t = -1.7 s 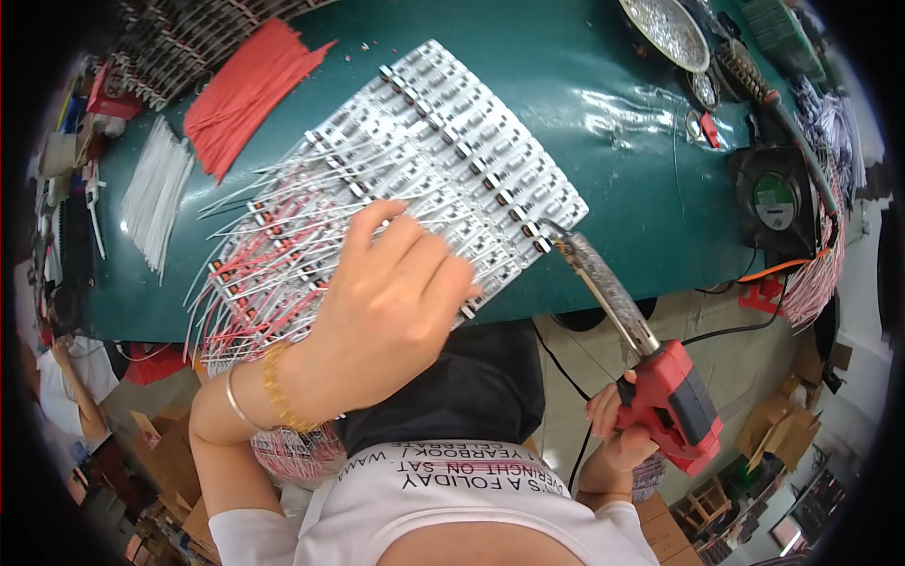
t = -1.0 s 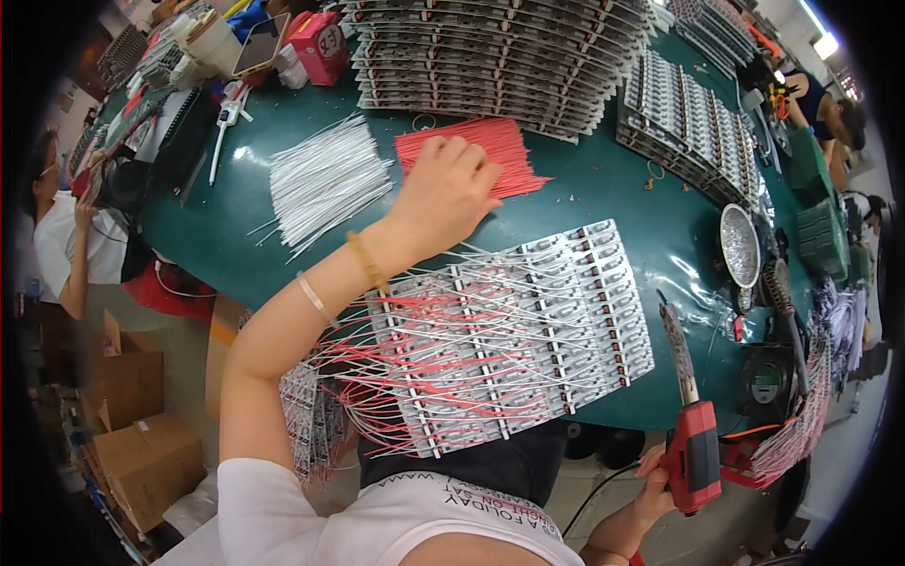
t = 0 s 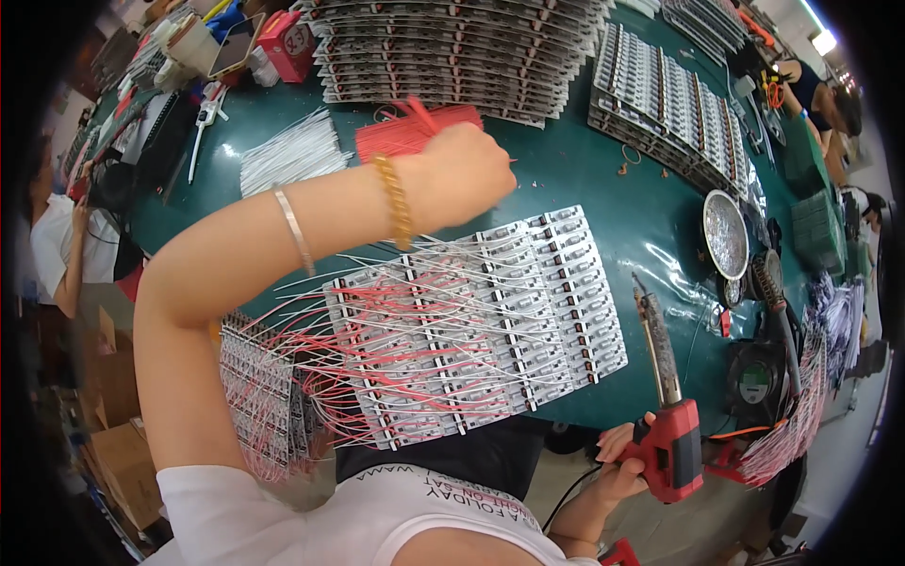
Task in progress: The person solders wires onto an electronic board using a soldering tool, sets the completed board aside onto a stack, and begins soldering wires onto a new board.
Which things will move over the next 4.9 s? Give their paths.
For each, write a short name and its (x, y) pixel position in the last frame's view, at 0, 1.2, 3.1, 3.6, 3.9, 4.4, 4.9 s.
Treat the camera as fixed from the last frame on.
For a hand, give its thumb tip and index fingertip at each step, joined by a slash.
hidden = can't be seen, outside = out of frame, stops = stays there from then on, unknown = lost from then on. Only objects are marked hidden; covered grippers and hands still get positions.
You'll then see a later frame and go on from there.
red soldering gun: (672, 432) (640, 349) (636, 366) (635, 377) (644, 388) (630, 385) (634, 394)
small bunch of red wires: (431, 125) (504, 252) (472, 250) (468, 249) (473, 246) (469, 252) (470, 254)
left hand: (461, 194)/(460, 192) (506, 241)/(487, 244) (525, 248)/(514, 245) (520, 247)/(509, 243) (527, 250)/(516, 249) (526, 260)/(513, 257) (527, 258)/(514, 255)
right hand: (630, 474)/(653, 405) (625, 395)/(611, 362) (616, 408)/(606, 378) (603, 421)/(607, 380) (611, 435)/(610, 381) (603, 430)/(603, 390) (602, 436)/(606, 393)

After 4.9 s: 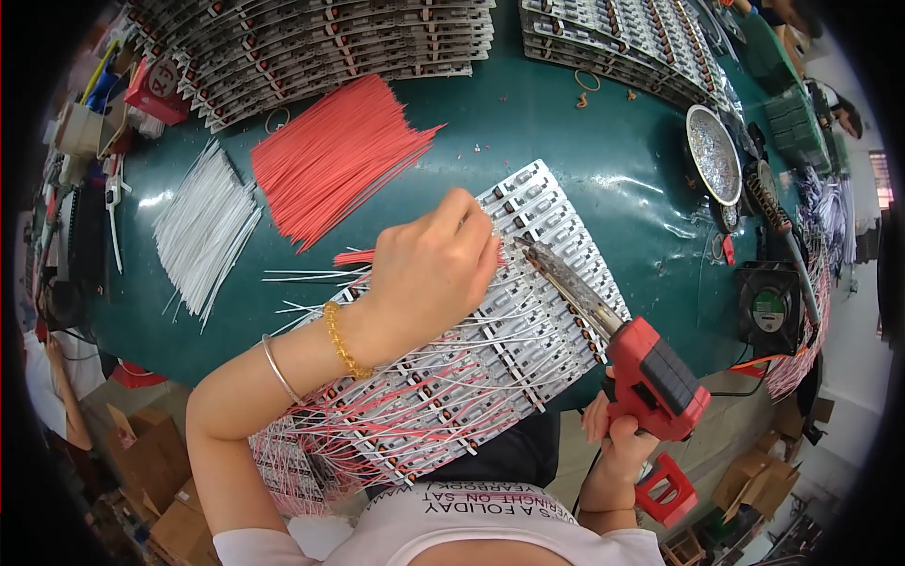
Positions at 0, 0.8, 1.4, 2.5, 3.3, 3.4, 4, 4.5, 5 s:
red soldering gun: (648, 365) (659, 382) (646, 370) (653, 384) (651, 385) (654, 386) (666, 400) (671, 402) (665, 397)
small bunch of red wires: (421, 256) (430, 266) (428, 267) (436, 278) (438, 279) (438, 279) (446, 275) (445, 266) (404, 272)
left hand: (491, 240)/(474, 243) (494, 256)/(482, 257) (497, 262)/(483, 268) (506, 268)/(493, 270) (508, 267)/(495, 269) (508, 265)/(495, 269) (492, 276)/(491, 270) (486, 268)/(491, 264) (454, 266)/(445, 257)
right hand: (622, 426)/(616, 363) (638, 446)/(626, 381) (618, 434)/(615, 380) (634, 449)/(622, 386) (634, 447)/(621, 382) (630, 447)/(621, 381) (643, 457)/(631, 386) (650, 460)/(635, 386) (645, 455)/(628, 383)

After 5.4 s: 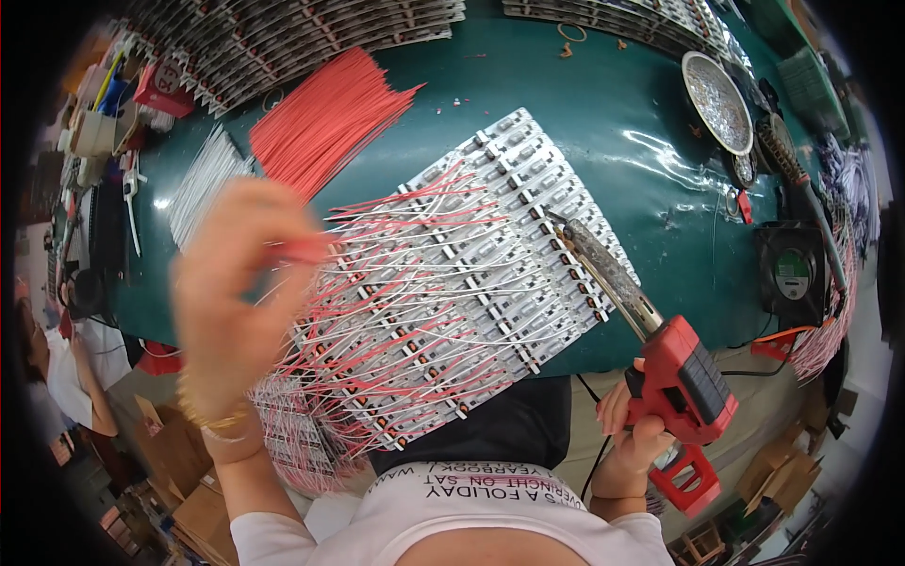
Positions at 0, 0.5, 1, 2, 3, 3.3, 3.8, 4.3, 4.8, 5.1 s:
red soldering gun: (679, 365) (668, 370) (658, 376) (657, 376) (664, 385) (663, 386) (674, 395) stops
small bunch of red wires: (290, 252) (458, 237) (459, 239) hidden (448, 263) (448, 264) (441, 263) (449, 272) stops
left hand: (320, 254)/(309, 242) (477, 247)/(463, 239) (471, 248)/(459, 241) unknown
right hand: (654, 436)/(637, 347) (650, 440)/(625, 364) (616, 437)/(625, 382) (622, 442)/(616, 373) (655, 447)/(627, 371) (634, 447)/(629, 394) (649, 455)/(634, 379) (647, 463)/(632, 385) (635, 460)/(635, 404) (643, 461)/(623, 417)

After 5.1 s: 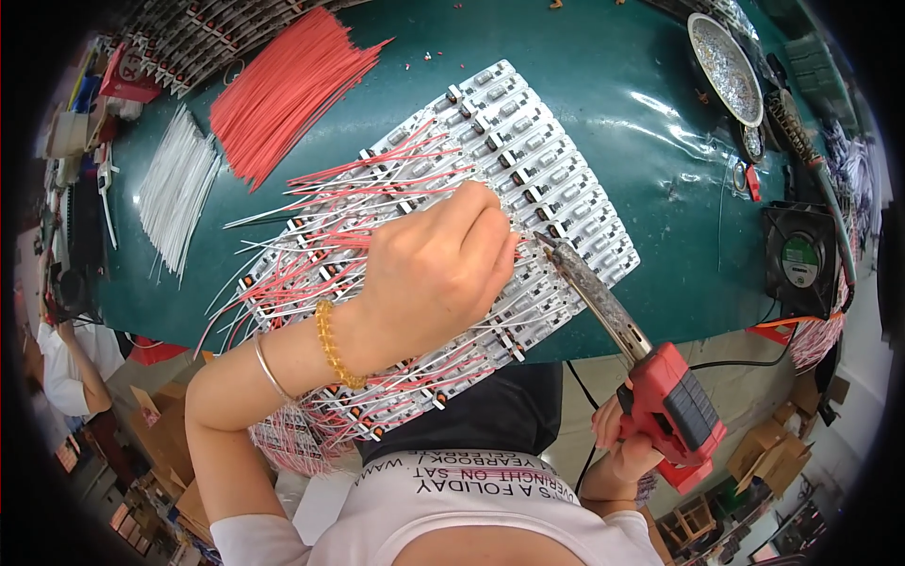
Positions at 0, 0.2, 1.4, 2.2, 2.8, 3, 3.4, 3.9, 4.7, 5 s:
red soldering gun: (667, 389) (675, 393) (664, 399) (662, 405) (674, 409) (675, 406) (682, 421) (662, 416) (675, 417) (676, 418)
small bunch of red wires: (427, 243) (432, 246) (436, 260) (444, 273) (445, 271) (446, 272) (455, 284) (450, 288) (453, 287) (462, 284)
left hand: (501, 239)/(491, 239) (505, 254)/(497, 252) (510, 261)/(494, 262) (514, 276)/(510, 276) (518, 275)/(511, 277) (519, 275)/(520, 271) (525, 292)/(521, 293) (518, 302)/(515, 304) (507, 283)/(525, 276) (518, 279)/(533, 270)
right hand: (637, 455)/(617, 403) (649, 457)/(634, 370) (633, 456)/(619, 409) (640, 464)/(622, 408) (646, 470)/(632, 398) (648, 468)/(634, 394) (658, 476)/(642, 394) (634, 472)/(624, 419) (653, 473)/(639, 386) (653, 473)/(640, 386)

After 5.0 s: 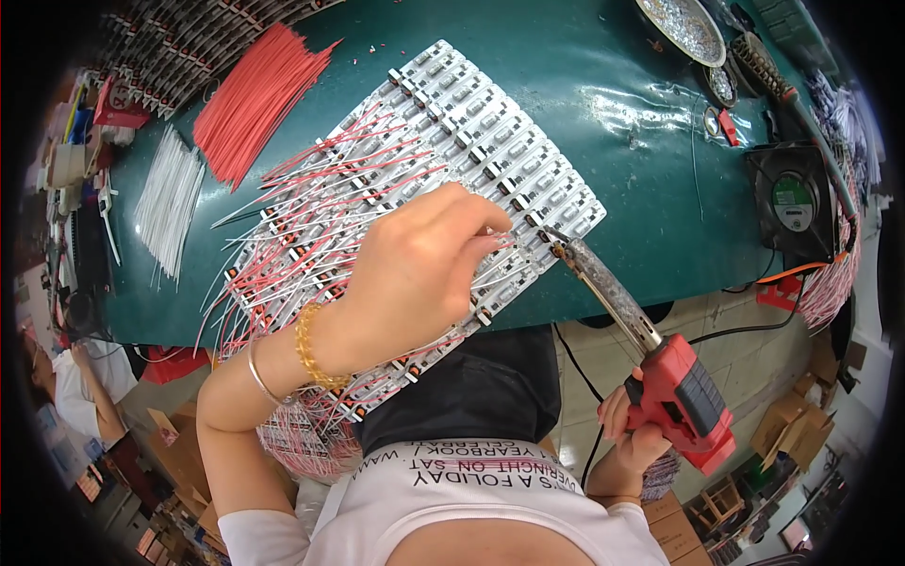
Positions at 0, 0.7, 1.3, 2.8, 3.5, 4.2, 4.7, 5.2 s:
red soldering gun: (676, 382) (675, 395) (659, 397) (687, 391) (666, 404) (670, 404) (765, 328) outside
white circuit board panel: (412, 224) (412, 224) (412, 224) (412, 224) (412, 224) (412, 224) (393, 229) (417, 232)
left hand: (482, 243)/(492, 230) (503, 272)/(506, 264) (501, 269)/(505, 261) (389, 142)/(432, 117) (511, 282)/(510, 274) (508, 280)/(514, 274) (439, 385)/(427, 358) (358, 404)/(368, 376)
right hand: (655, 445)/(635, 352) (658, 457)/(637, 365) (630, 453)/(632, 406) (663, 449)/(646, 364) (646, 459)/(624, 390) (647, 460)/(620, 415) (698, 340)/(722, 319) outside

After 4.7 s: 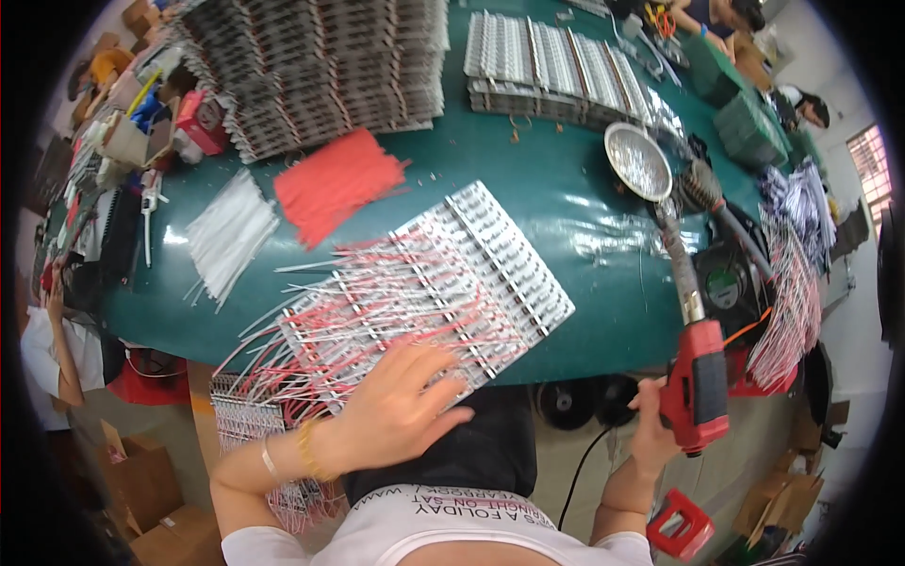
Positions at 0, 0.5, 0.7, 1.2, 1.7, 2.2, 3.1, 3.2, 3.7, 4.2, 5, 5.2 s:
red soldering gun: (699, 365) (561, 44) (551, 68) (575, 66) (582, 75) (574, 81) (639, 80) (653, 125) (561, 380) (559, 365) (643, 333) (633, 333)
white circuit board panel: (431, 304) (433, 316) (428, 319) (382, 342) (150, 458) (238, 449) (237, 437) stops
white circuit board panel: (554, 59) (554, 59) (554, 59) (554, 59) (554, 59) (554, 59) (550, 76) (565, 119) (486, 291) (486, 282) stops
small bunch of red wires: hidden hidden hidden hidden hidden hidden hidden hidden hidden (324, 178) (322, 177) (290, 233)
left hand: (455, 418)/(452, 393) (363, 452)/(374, 430) (372, 426)/(372, 390) (325, 443)/(298, 392) (219, 563)/(208, 551) (270, 518)/(269, 510) (294, 383)/(305, 362) (357, 334)/(382, 307) (406, 292)/(429, 291) (354, 204)/(353, 198) (327, 228)/(324, 222) (333, 246)/(327, 244)
right hand: (647, 383)/(664, 366) (594, 80)/(589, 47) (586, 99)/(572, 60) (602, 85)/(593, 58) (590, 93)/(593, 57) (597, 102)/(590, 69) (651, 104)/(667, 71) (654, 138)/(685, 112) (563, 356)/(587, 346) (571, 360)/(582, 345) (591, 363)/(609, 319) (584, 370)/(599, 323)

